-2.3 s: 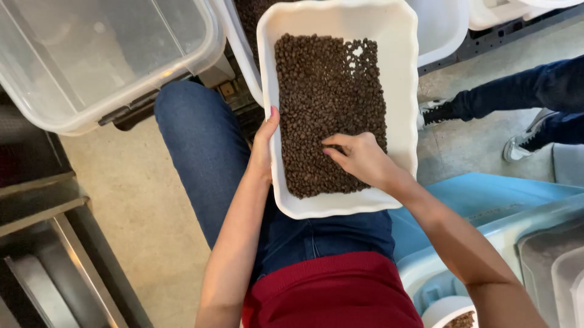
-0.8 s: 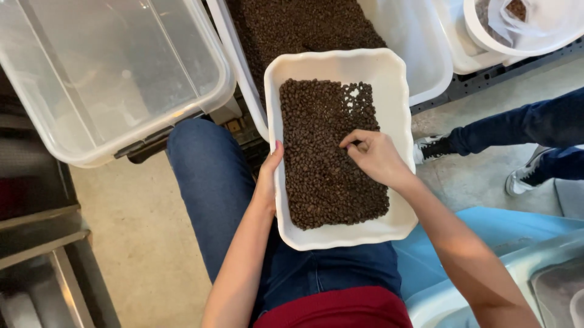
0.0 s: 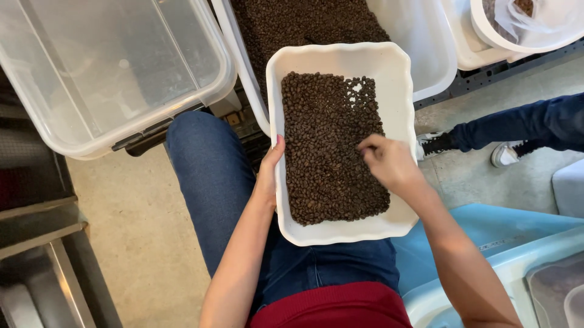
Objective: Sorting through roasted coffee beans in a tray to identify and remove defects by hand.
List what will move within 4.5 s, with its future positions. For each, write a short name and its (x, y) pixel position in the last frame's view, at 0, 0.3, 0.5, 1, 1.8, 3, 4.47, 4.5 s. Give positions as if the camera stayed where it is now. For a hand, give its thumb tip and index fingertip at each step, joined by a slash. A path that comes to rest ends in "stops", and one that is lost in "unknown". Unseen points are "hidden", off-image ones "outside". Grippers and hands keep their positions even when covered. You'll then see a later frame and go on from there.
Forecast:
right hand: (368, 154)/(359, 151) (346, 171)/(336, 166) (343, 169)/(336, 168) (327, 166)/(315, 169) (349, 170)/(338, 182) (341, 176)/(332, 177) (315, 220)/(308, 222) (315, 221)/(310, 221)

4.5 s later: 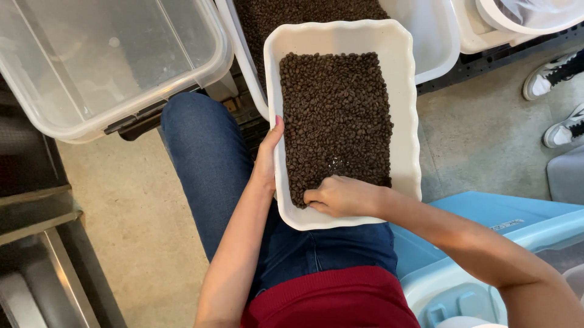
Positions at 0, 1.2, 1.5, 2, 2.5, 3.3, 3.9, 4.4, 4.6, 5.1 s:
right hand: (313, 204)/(308, 205) (374, 131)/(368, 127) (341, 145)/(331, 139) (335, 145)/(322, 141) (354, 123)/(346, 121) (325, 169)/(322, 169) (369, 121)/(364, 118) (335, 134)/(329, 124) (330, 164)/(317, 156) (470, 63)/(481, 67)

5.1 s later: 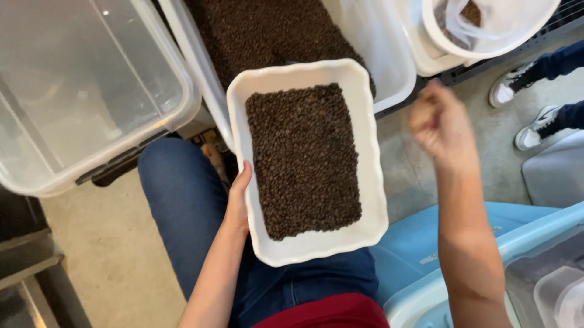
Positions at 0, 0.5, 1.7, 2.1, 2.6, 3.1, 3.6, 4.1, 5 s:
left hand: (255, 146)/(255, 148) (246, 167)/(266, 165) (248, 152)/(254, 145) (249, 152)/(255, 148) (247, 152)/(254, 147) (244, 150)/(252, 145) stops
right hand: (422, 94)/(431, 98) outside (304, 113)/(287, 112) (346, 150)/(337, 142) (297, 143)/(291, 138) (293, 145)/(291, 144) (272, 130)/(270, 122) (291, 134)/(284, 134) (292, 111)/(288, 109)

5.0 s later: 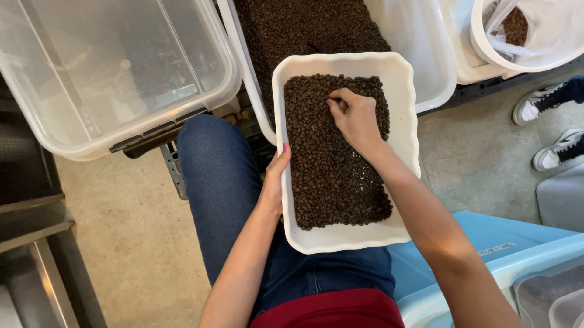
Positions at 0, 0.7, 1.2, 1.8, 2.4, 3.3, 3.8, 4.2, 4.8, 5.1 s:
left hand: (299, 131)/(294, 130) (300, 133)/(295, 131) (298, 136)/(294, 132) (301, 138)/(296, 133) (299, 135)/(295, 138) (310, 134)/(300, 138) (306, 136)/(298, 140) stops
right hand: (333, 101)/(330, 98) (369, 139)/(354, 142) (333, 166)/(323, 163) (341, 189)/(332, 186) (370, 175)/(364, 171) (377, 167)/(370, 164) (323, 227)/(311, 226) (327, 158)/(318, 158) (342, 191)/(333, 188) (348, 199)/(336, 202)

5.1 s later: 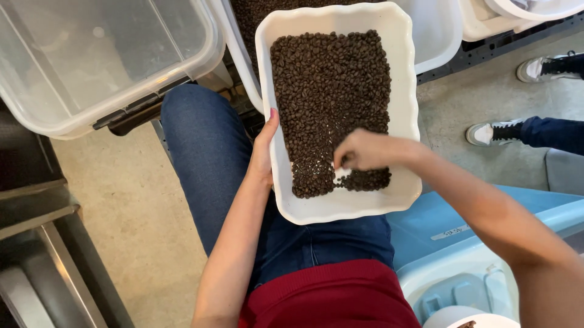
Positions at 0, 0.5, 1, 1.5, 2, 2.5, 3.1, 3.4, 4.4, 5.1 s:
white scalloped tray of coffee beans: (339, 112) (341, 112) (344, 116) (334, 123) (340, 116) stops
left hand: (289, 96)/(288, 106) (287, 97)/(286, 105) (293, 89)/(289, 105) (268, 113)/(286, 111) (289, 91)/(282, 105) (283, 94)/(283, 105) (284, 92)/(283, 101) (287, 90)/(285, 98) (283, 91)/(280, 106) (284, 77)/(281, 97)
right hand: (342, 168)/(331, 171) (377, 179)/(369, 184) (391, 113)/(386, 105) outside (400, 76)/(397, 74) (350, 74)/(343, 88) (328, 84)/(306, 103) (336, 83)/(298, 108) (364, 43)/(351, 46) (297, 97)/(298, 88)

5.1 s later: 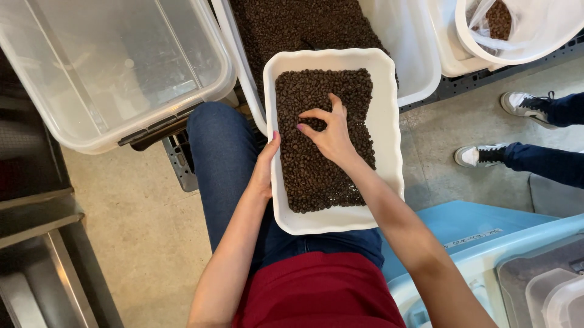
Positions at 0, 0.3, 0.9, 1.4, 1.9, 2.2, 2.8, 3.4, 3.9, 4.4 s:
left hand: (291, 113)/(286, 123) (293, 112)/(286, 125) (294, 113)/(288, 128) (273, 133)/(294, 133) (291, 116)/(285, 130) (284, 122)/(283, 129) (282, 124)/(282, 129) (283, 124)/(282, 129) (285, 125)/(287, 129) (282, 125)/(288, 129)
right hand: (300, 123)/(300, 116) (300, 121)/(300, 117) (419, 72)/(422, 66) outside (346, 70)/(341, 72) (325, 97)/(330, 117) (319, 119)/(305, 138) (321, 143)/(307, 132) (319, 179)/(311, 174) (318, 178)/(313, 175)

